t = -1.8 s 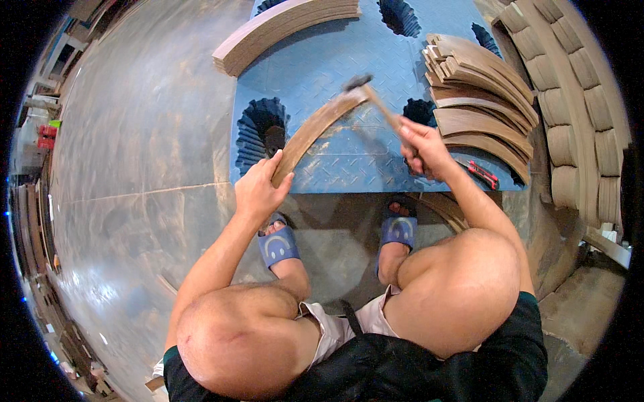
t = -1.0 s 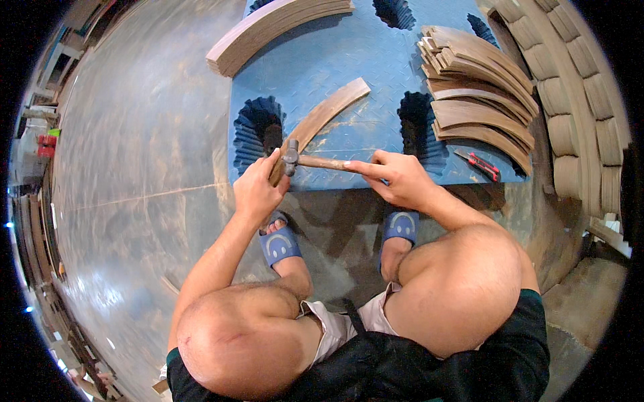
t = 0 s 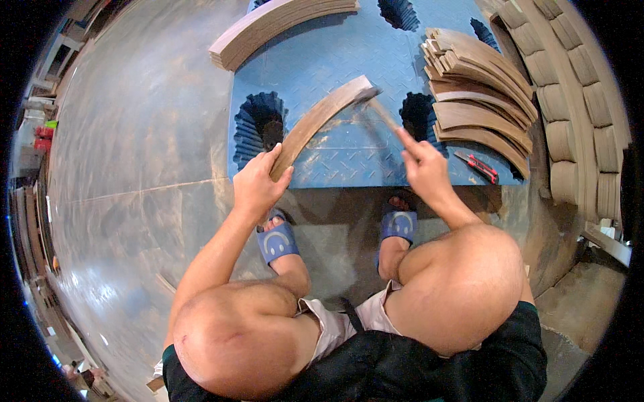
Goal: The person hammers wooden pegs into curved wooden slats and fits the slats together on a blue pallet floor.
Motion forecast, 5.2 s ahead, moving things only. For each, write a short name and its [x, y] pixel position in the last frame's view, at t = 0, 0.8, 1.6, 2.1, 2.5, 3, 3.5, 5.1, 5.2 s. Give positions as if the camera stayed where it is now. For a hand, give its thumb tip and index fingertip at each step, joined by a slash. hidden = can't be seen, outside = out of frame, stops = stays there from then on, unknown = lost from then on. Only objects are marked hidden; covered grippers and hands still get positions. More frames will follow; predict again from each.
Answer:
wooden-handled hammer: [390, 123] [409, 101] [339, 148] [390, 108] [334, 156] [345, 144] [401, 106] [366, 128] [380, 120]
right hand: [404, 154]/[396, 128] [417, 114]/[409, 105] [361, 169]/[353, 142] [409, 137]/[398, 113] [377, 171]/[347, 156] [384, 166]/[363, 146] [413, 116]/[404, 105] [391, 157]/[381, 132] [399, 150]/[393, 125]

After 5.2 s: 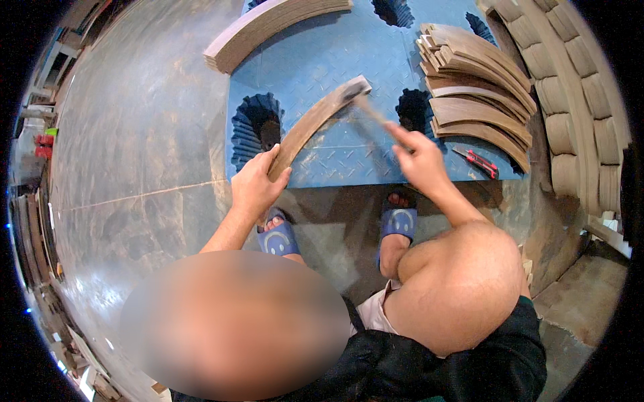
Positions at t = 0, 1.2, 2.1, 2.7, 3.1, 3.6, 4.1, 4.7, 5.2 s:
wooden-handled hammer: [378, 118] [260, 147] [222, 195] [225, 194] [230, 193] [214, 206] [221, 211] stops
bundle of curved wooden slats: [310, 120] [209, 216] [215, 228] [214, 228] [216, 226] [212, 186] stops
left hand: [288, 170]/[277, 146] [211, 251]/[210, 241] [222, 243]/[211, 231] [223, 243]/[212, 231] [220, 269]/[206, 264] [222, 231]/[211, 224] stops
right hand: [398, 148]/[391, 123] [300, 169]/[289, 149] [252, 200]/[227, 194] [255, 193]/[230, 191] [255, 203]/[235, 190] [247, 211]/[220, 204] [251, 212]/[225, 208] stops

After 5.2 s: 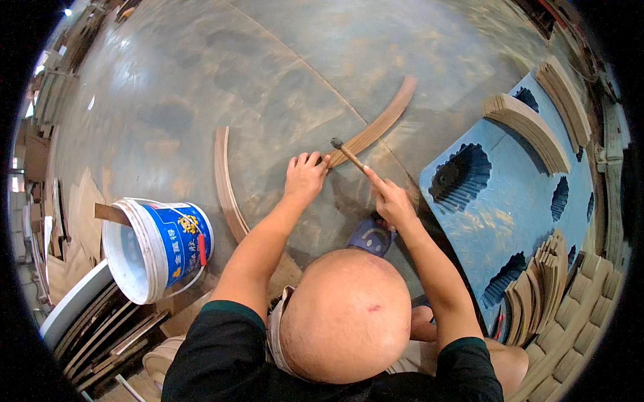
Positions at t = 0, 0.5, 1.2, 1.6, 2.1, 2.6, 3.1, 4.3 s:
wooden-handled hammer: [355, 161] [361, 159] [358, 160] [355, 161] [374, 166] [368, 170] [356, 163] [508, 227]
bundle of curved wooden slats: [367, 136] [370, 135] [368, 135] [368, 135] [373, 128] [374, 129] [371, 131] [352, 137]
left hand: [325, 171]/[328, 156] [324, 170]/[328, 155] [324, 171]/[328, 157] [324, 171]/[327, 156] [332, 166]/[334, 151] [331, 166]/[331, 155] [332, 166]/[330, 160] [340, 109]/[359, 103]
right hand: [376, 190]/[365, 168] [377, 187]/[369, 165] [375, 189]/[368, 166] [374, 189]/[365, 167] [384, 192]/[383, 169] [382, 198]/[377, 173] [374, 191]/[367, 167] [513, 263]/[518, 232]

